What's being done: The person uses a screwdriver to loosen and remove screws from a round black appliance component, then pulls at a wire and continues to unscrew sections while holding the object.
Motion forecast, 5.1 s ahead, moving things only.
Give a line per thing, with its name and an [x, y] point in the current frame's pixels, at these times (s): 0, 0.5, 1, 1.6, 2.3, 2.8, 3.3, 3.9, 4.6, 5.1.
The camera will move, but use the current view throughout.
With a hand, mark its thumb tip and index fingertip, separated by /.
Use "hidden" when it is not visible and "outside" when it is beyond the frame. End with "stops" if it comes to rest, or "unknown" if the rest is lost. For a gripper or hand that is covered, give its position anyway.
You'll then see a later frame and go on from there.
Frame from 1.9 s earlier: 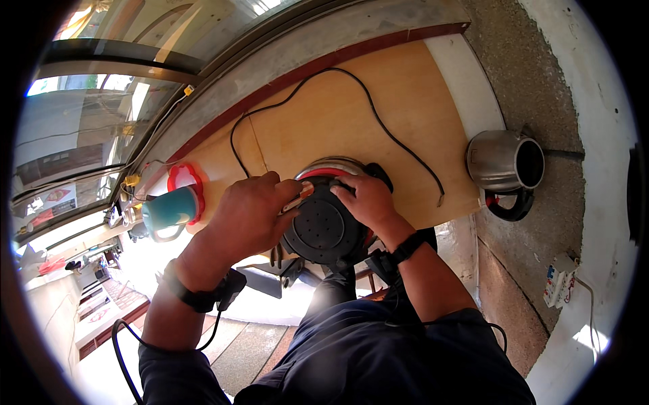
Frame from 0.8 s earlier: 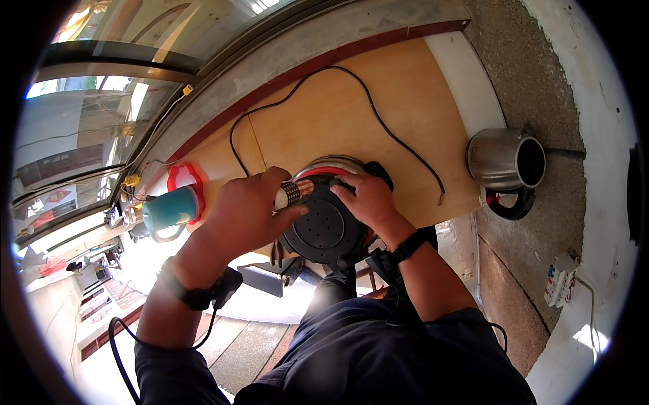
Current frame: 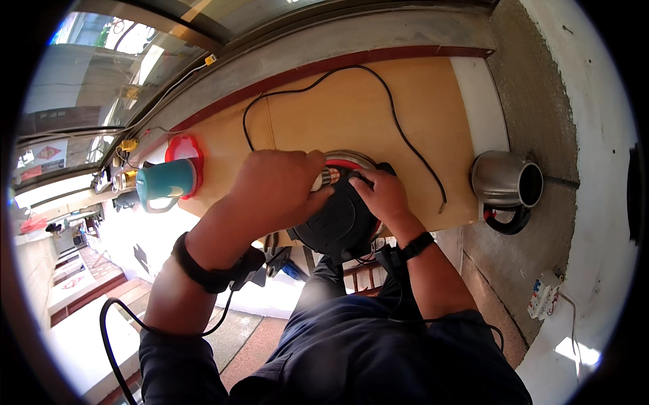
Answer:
screwdriver with stars-and-stripes handle: [328, 177] [247, 233] [275, 279] [276, 279] [275, 280] [271, 281] [277, 278] [268, 273] [248, 233] [250, 229]
left hand: [321, 190]/[308, 166] [231, 244]/[230, 235] [249, 287]/[263, 284] [253, 287]/[265, 284] [253, 288]/[266, 282] [250, 288]/[264, 284] [249, 283]/[270, 286] [255, 288]/[256, 277] [242, 245]/[234, 239] [245, 241]/[235, 234]
right hand: [351, 180]/[357, 171] [399, 198]/[392, 194] [347, 244]/[340, 239] [345, 238]/[337, 239] [332, 241]/[327, 236] [326, 239]/[321, 236] [320, 241]/[315, 238] [319, 235]/[314, 225] [355, 212]/[354, 208] unknown

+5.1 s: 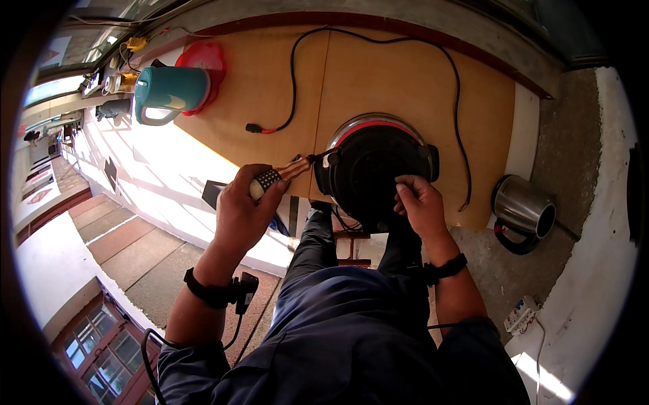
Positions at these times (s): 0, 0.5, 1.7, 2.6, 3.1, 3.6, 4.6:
screwdriver with stars-and-stripes handle: [290, 171] [292, 171] [329, 159] [325, 161] [332, 157] [332, 154] [320, 155]
left hand: [281, 184]/[267, 172] [287, 183]/[272, 169] [324, 166]/[325, 139] [329, 168]/[323, 145] [313, 171]/[319, 150] [321, 173]/[320, 148] [312, 168]/[310, 148]

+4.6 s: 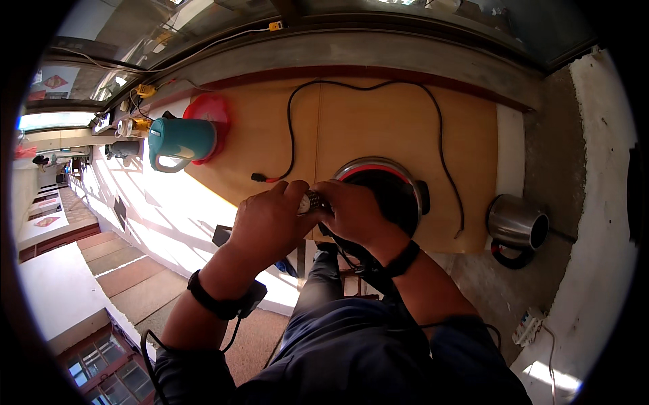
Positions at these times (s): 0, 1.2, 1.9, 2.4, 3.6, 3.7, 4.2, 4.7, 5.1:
left hand: [307, 213]/[304, 196] [305, 215]/[298, 196] [305, 214]/[299, 192] [307, 218]/[306, 198] [312, 219]/[304, 197] [314, 220]/[306, 198] [309, 225]/[312, 201] [317, 222]/[310, 206] [310, 223]/[310, 202]
right hand: [317, 211]/[314, 193] [308, 213]/[309, 193] [406, 220]/[419, 206] [404, 218]/[416, 203] stops

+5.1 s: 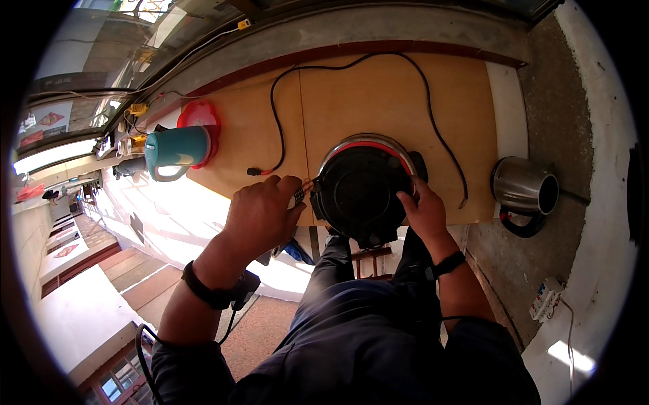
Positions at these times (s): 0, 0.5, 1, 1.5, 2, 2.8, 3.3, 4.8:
screwdriver with stars-and-stripes handle: [303, 189] [286, 178] [331, 228] [341, 234] [342, 244] [344, 243] [346, 245] [339, 251]
left hand: [296, 209]/[291, 187] [283, 195]/[268, 173] [321, 242]/[309, 222] [329, 249]/[318, 229] [331, 257]/[320, 237] [328, 251]/[325, 239] [330, 254]/[326, 241] [329, 263]/[322, 248]
right hand: [398, 195]/[411, 178] [411, 190]/[414, 180] [448, 203]/[441, 201] [448, 208]/[439, 204] [437, 217]/[426, 205] [417, 222]/[410, 215] [415, 221]/[410, 219] [398, 225]/[389, 221]

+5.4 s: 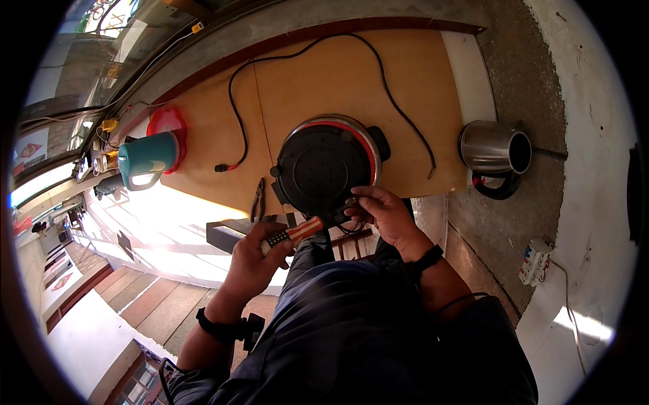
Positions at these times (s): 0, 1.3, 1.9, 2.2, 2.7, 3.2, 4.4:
screwdriver with stars-and-stripes handle: [301, 231] [302, 233] [324, 238] [329, 230] [336, 223] [342, 217] [367, 205]
left hand: [289, 244]/[283, 231] [293, 243]/[285, 230] [322, 258]/[313, 236] [327, 251]/[319, 228] [336, 243]/[329, 220] [339, 235]/[333, 214] [348, 219]/[362, 201]
right hand: [362, 199]/[352, 192] [356, 212]/[354, 205] [359, 207]/[359, 199] [361, 201]/[361, 194] stops

